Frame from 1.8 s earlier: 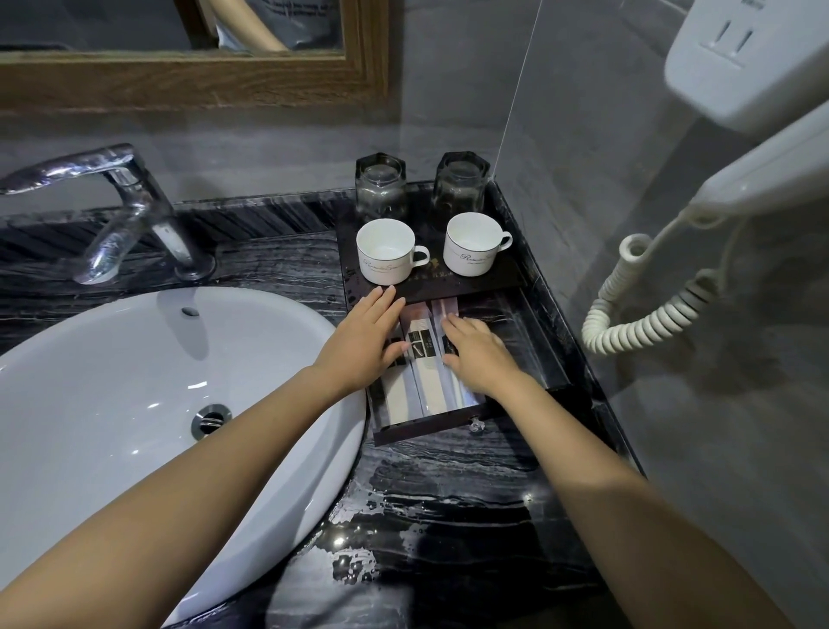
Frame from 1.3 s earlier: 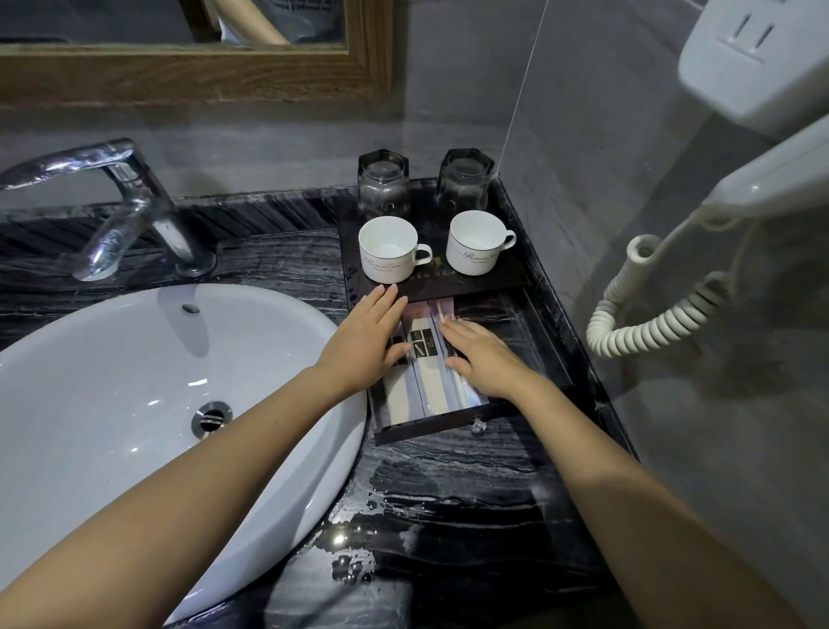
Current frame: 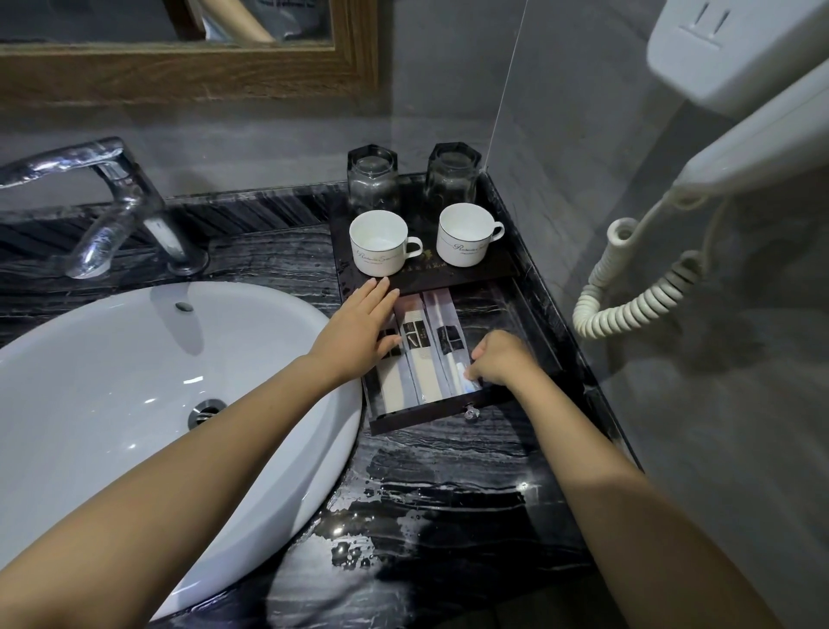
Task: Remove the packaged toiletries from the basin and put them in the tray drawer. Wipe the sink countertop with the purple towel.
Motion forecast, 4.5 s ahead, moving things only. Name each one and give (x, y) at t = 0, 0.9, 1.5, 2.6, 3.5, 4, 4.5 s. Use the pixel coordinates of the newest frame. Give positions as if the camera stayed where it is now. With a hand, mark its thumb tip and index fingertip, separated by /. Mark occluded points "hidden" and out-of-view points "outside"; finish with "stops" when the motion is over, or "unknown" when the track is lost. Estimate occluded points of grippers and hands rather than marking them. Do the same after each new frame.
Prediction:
dark tray drawer with knob: (460, 359) (461, 355) (451, 308) (429, 299) stops
left hand: (400, 332)/(394, 283) (393, 329)/(383, 282) (392, 327)/(381, 282) (226, 434)/(228, 380) outside outside outside
right hand: (472, 373)/(480, 360) (463, 406)/(477, 407) (437, 326)/(447, 326) (298, 400)/(347, 346) outside outside outside

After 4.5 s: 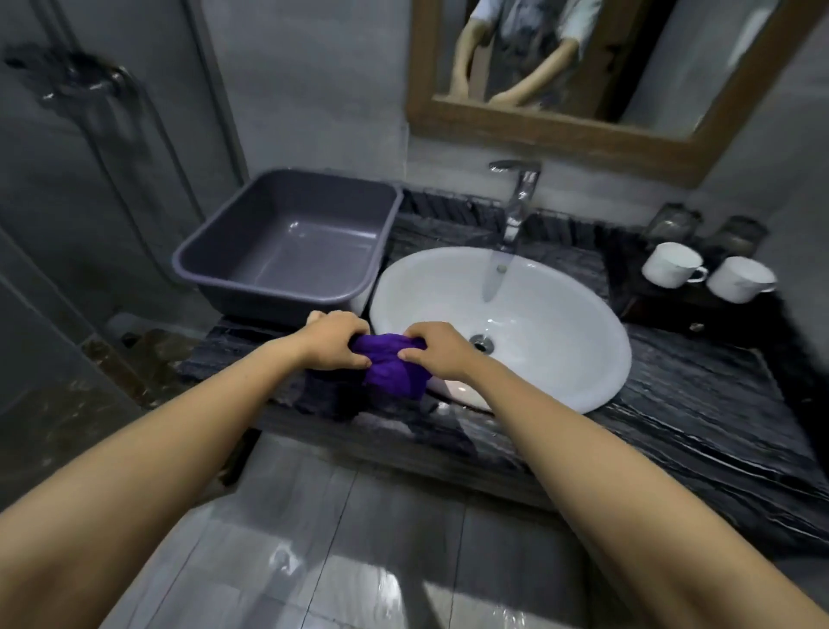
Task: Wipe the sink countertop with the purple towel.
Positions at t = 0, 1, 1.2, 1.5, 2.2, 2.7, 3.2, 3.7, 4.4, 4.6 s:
purple towel: (392, 363) (763, 389) (758, 382) (758, 396) (740, 444) (712, 447) (679, 412) (695, 403) (771, 474) (773, 455)
left hand: (373, 360)/(363, 346) (748, 384)/(741, 376) (739, 381)/(736, 372) (700, 377)/(684, 322) (713, 414)/(723, 398) (609, 390)/(617, 369) (609, 388)/(617, 366) (596, 396)/(598, 369) (593, 402)/(570, 373) (588, 404)/(571, 374)
right hand: (402, 353)/(405, 350) (774, 387)/(786, 389) (751, 378)/(766, 381) (759, 357)/(767, 344) (771, 420)/(773, 416) (650, 447)/(655, 411) (617, 405)/(631, 378) (640, 391)/(650, 369) (710, 478)/(711, 439) (718, 459)/(717, 422)

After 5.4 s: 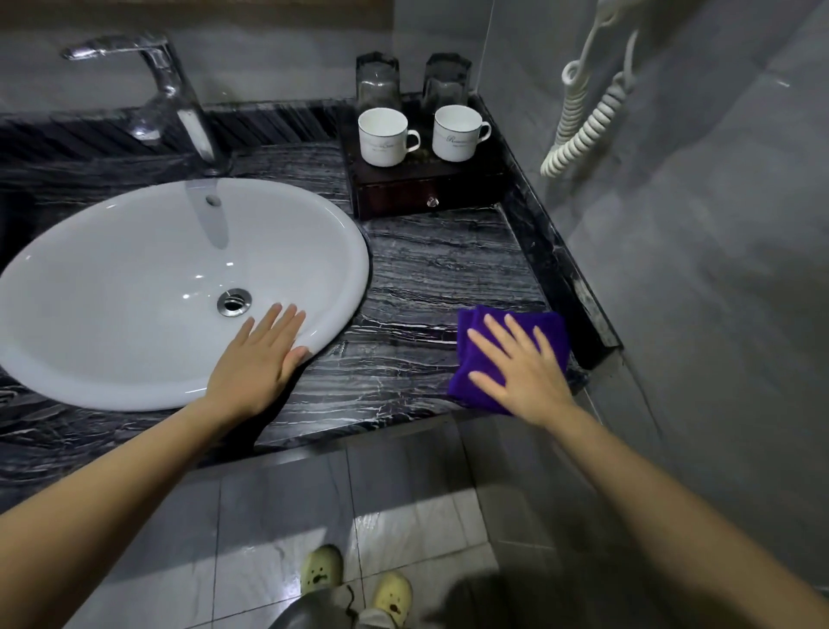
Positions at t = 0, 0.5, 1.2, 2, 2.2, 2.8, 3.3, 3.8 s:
purple towel: (509, 357) (437, 300) (340, 385) (254, 435) (188, 450) (92, 471) (52, 483) outside
left hand: (299, 348)/(297, 313) (301, 346)/(298, 311) (267, 357)/(276, 325) (118, 397)/(135, 362) (113, 399)/(139, 361) (70, 522)/(74, 461) outside/(3, 504) outside
right hand: (472, 375)/(473, 333) (405, 290)/(417, 265) (294, 382)/(333, 341) (232, 471)/(230, 408) (169, 485)/(174, 429) (115, 489)/(98, 432) (78, 501)/(78, 460) outside

